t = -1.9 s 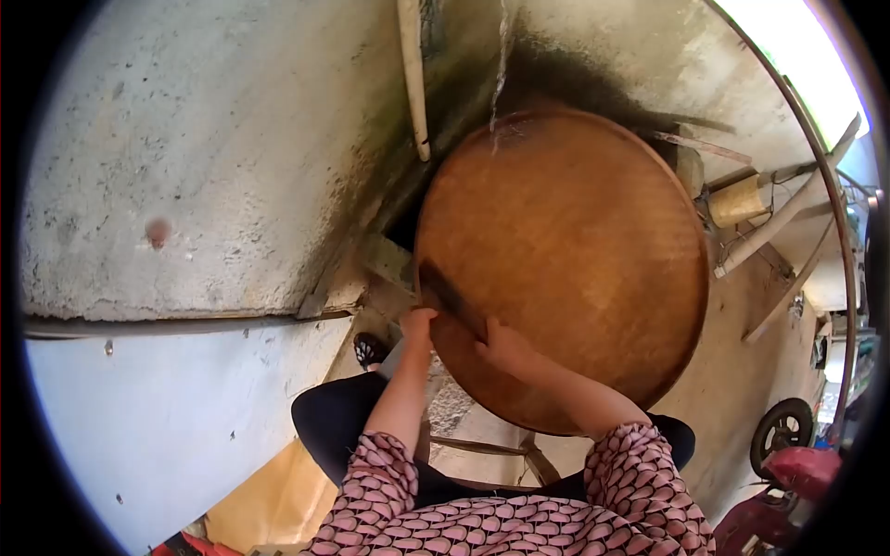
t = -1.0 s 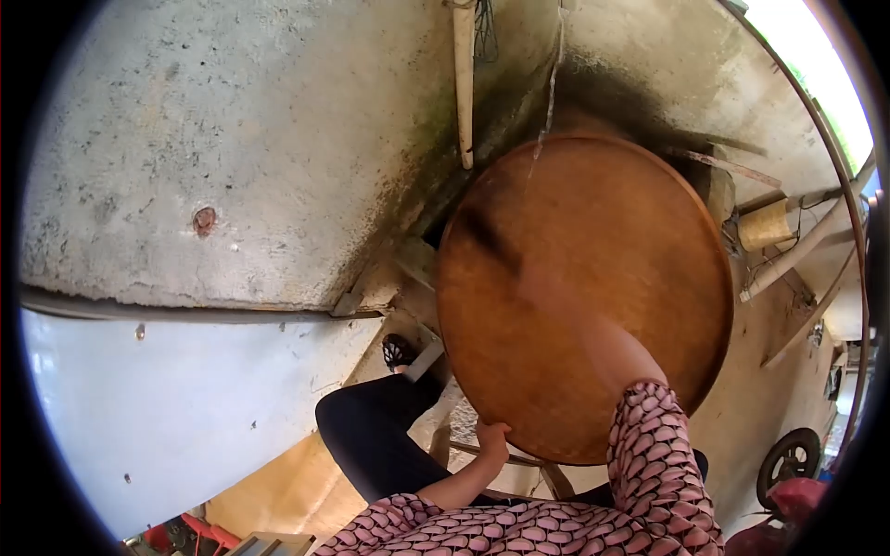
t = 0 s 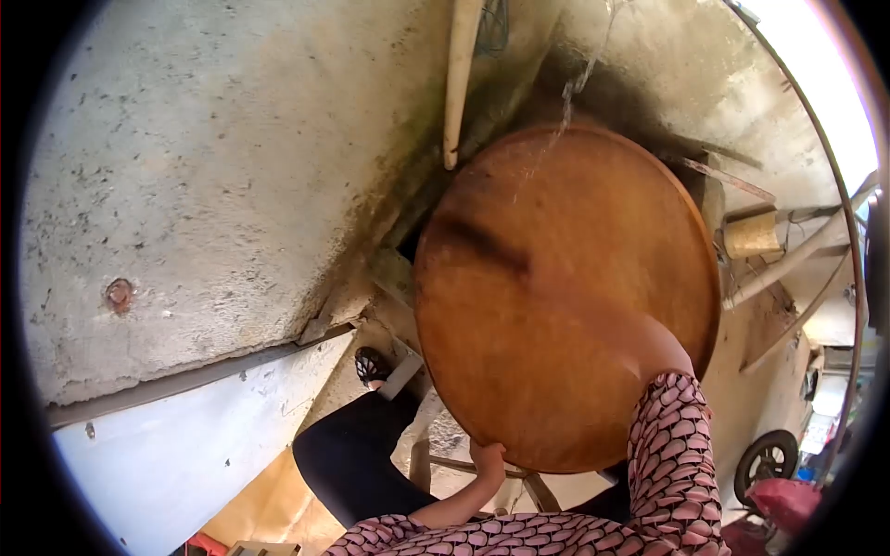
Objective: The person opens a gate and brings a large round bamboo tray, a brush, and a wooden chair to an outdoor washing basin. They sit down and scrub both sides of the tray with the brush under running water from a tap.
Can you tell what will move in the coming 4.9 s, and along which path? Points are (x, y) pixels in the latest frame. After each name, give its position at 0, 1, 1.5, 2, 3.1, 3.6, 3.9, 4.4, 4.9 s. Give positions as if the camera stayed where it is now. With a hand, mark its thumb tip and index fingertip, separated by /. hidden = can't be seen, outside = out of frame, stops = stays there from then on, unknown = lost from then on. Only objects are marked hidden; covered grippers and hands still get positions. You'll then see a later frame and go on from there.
dark brown bamboo brush: (491, 249) (478, 282) (510, 226) (493, 231) (563, 177) (516, 197) (518, 195) (564, 199) (553, 267)
right hand: (523, 274)/(528, 256) (517, 304)/(519, 282) (530, 274)/(534, 255) (516, 285)/(517, 264) (547, 225)/(553, 213) (532, 240)/(539, 232) (534, 229)/(543, 224) (561, 239)/(569, 239) (569, 308)/(574, 307)

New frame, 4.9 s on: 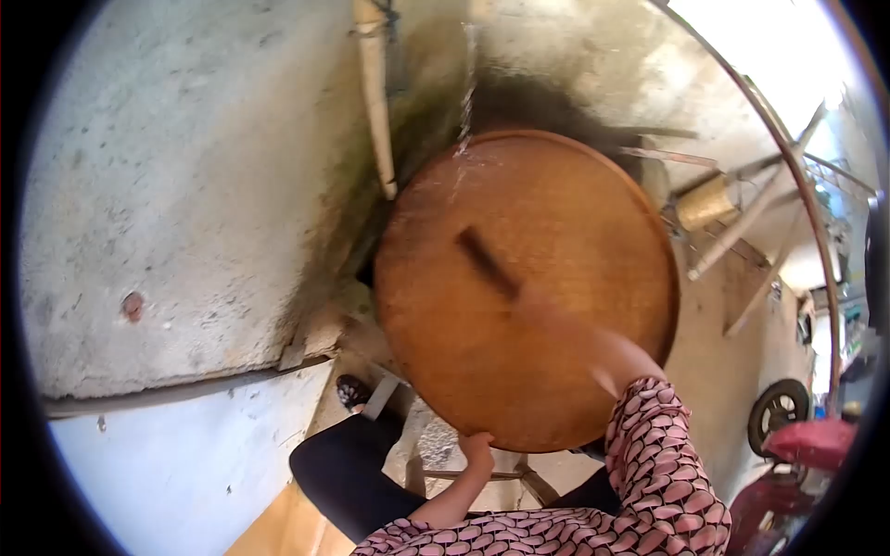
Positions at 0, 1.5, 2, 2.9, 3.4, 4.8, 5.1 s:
large round bamboo tray: (527, 289) (554, 291) (553, 310) (526, 305) (519, 298) (537, 311) (535, 304)
dark brown bamboo brush: (494, 268) (553, 306) (488, 384) (438, 262) (443, 240) (472, 270) (442, 324)
left hand: (491, 434)/(473, 417) (474, 400)/(477, 390) (474, 418)/(464, 399) (469, 444)/(452, 422) (476, 439)/(459, 423) (497, 457)/(480, 438) (499, 453)/(482, 435)
right hand: (515, 302)/(521, 301) (559, 339)/(562, 344) (517, 402)/(523, 391) (465, 290)/(472, 281) (466, 282)/(472, 272) (490, 319)/(476, 295) (473, 353)/(459, 327)

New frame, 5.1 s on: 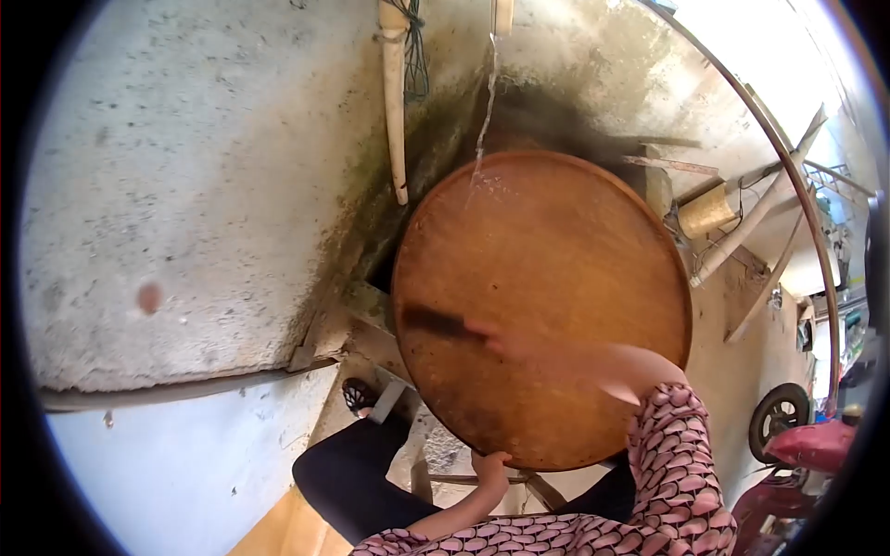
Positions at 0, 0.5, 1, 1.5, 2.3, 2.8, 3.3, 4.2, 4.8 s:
large round bamboo tray: (542, 309) (535, 303) (534, 301) (532, 300) (528, 300) (544, 291) (600, 280) (627, 248) (561, 315)
dark brown bamboo brush: (453, 327) (469, 221) (485, 196) (454, 251) (466, 342) (483, 368) (600, 263) (574, 261) (472, 289)
left hand: (507, 455)/(490, 437) (511, 456)/(494, 440) (511, 454)/(493, 437) (512, 450)/(498, 436) (499, 442)/(484, 426) (464, 398)/(458, 388) (475, 315)/(472, 317) (541, 297)/(527, 273) (466, 410)/(454, 388)
right hand: (484, 356)/(470, 330) (486, 246)/(483, 225) (492, 223)/(486, 203) (487, 285)/(470, 261) (504, 345)/(486, 323) (523, 388)/(514, 361) (623, 291)/(621, 266) (608, 304)/(595, 262) (490, 312)/(481, 286)

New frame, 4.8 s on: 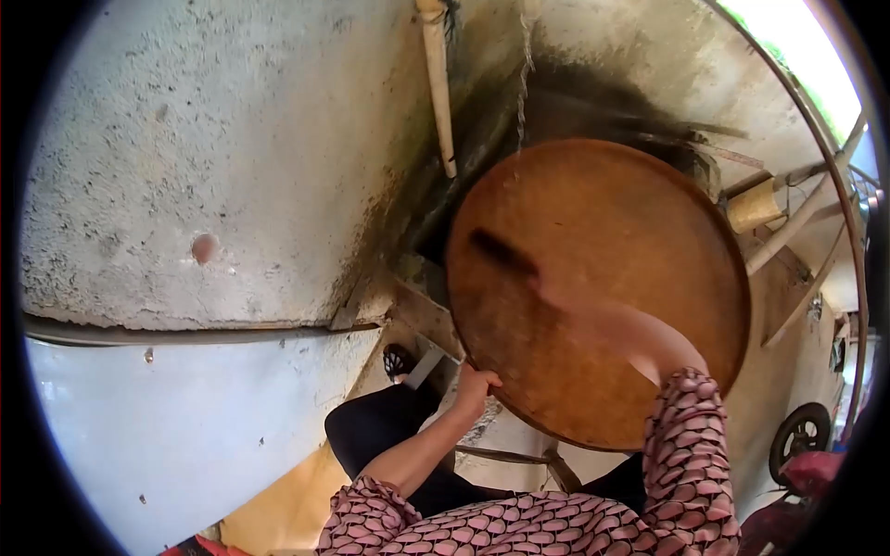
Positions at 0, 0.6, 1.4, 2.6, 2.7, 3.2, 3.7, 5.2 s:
large round bamboo tray: (598, 293) (587, 280) (582, 277) (585, 279) (591, 283) (591, 273) (586, 297) (578, 268)
dark brown bamboo brush: (512, 260) (498, 227) (494, 296) (565, 316) (607, 305) (578, 367) (516, 319) (494, 254)
left hand: (497, 379)/(488, 357) (497, 381)/(488, 363) (499, 379)/(493, 359) (493, 361)/(480, 350) (494, 367)/(480, 356) (455, 284)/(442, 288) (490, 388)/(480, 383) (490, 361)/(479, 344)
right hand: (528, 284)/(521, 258) (516, 235)/(521, 212) (526, 323)/(520, 295) (592, 346)/(598, 333) (628, 341)/(638, 326) (588, 416)/(602, 407) (520, 362)/(532, 348) (522, 266)/(529, 252)

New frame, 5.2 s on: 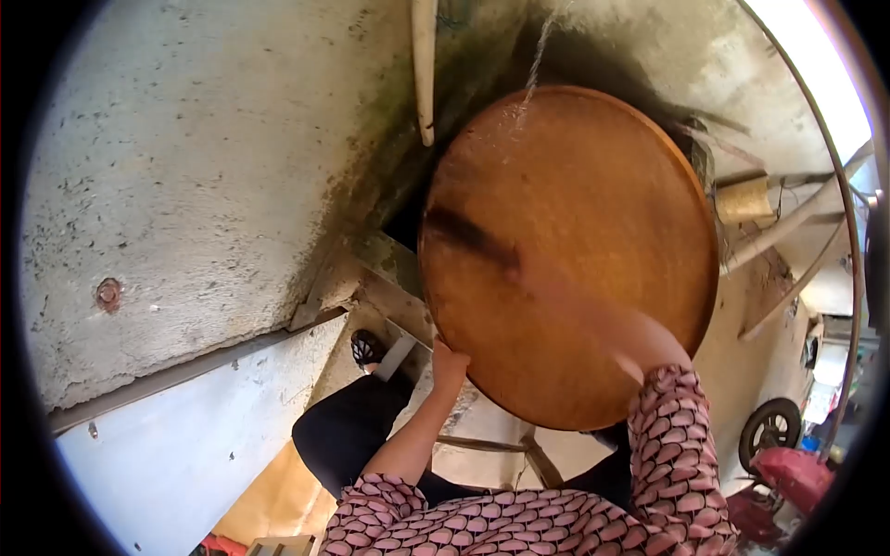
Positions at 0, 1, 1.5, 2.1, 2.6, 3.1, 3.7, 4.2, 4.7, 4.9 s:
large round bamboo tray: (569, 257) (570, 259) (571, 256) (574, 257) (591, 265) (653, 329) (666, 317) (678, 299) stops
dark brown bamboo brush: (477, 240) (539, 200) (499, 245) (586, 232) (565, 341) (769, 417) (745, 389) (750, 383) (745, 374) (745, 373)
left hand: (469, 357)/(457, 337) (465, 352)/(453, 331) (468, 351)/(458, 331) (461, 352)/(451, 335) (462, 339)/(454, 324) (468, 324)/(461, 335) (463, 281)/(388, 247) unknown
right hand: (510, 257)/(518, 239) (547, 240)/(556, 230) (525, 260)/(533, 240) (602, 257)/(611, 252) (584, 379)/(585, 372) (736, 440)/(747, 424) (715, 402)/(729, 387) (717, 395)/(729, 385) (713, 385)/(727, 375) (717, 385)/(731, 375)

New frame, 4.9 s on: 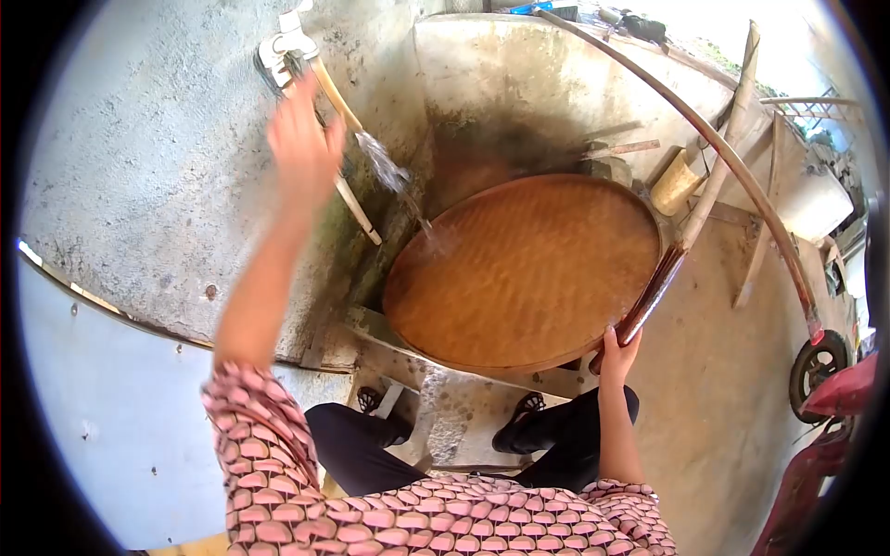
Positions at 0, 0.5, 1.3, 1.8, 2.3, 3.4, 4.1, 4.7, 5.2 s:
large round bamboo tray: (523, 272) (517, 280) (481, 245) (486, 231) (480, 212) (493, 256) (509, 291) stops
dark brown bamboo brush: (642, 307) (640, 320) (602, 339) (607, 331) (590, 327) (609, 142) (652, 332) (654, 309) (515, 346)
left hand: (340, 117)/(316, 80) (420, 334)/(420, 336) (384, 290)/(364, 278) (382, 269)/(359, 255) (368, 233)/(345, 216) (401, 329)/(403, 326) (433, 365)/(411, 349) (513, 428)/(509, 427) (422, 386)/(417, 385)
right hand: (612, 327)/(630, 316) (613, 346)/(628, 335) (575, 360)/(589, 347) (576, 350)/(588, 342) (560, 339)/(575, 330) (595, 202)/(607, 191) (629, 357)/(639, 347) (637, 341)/(647, 330) (523, 382)/(531, 369)

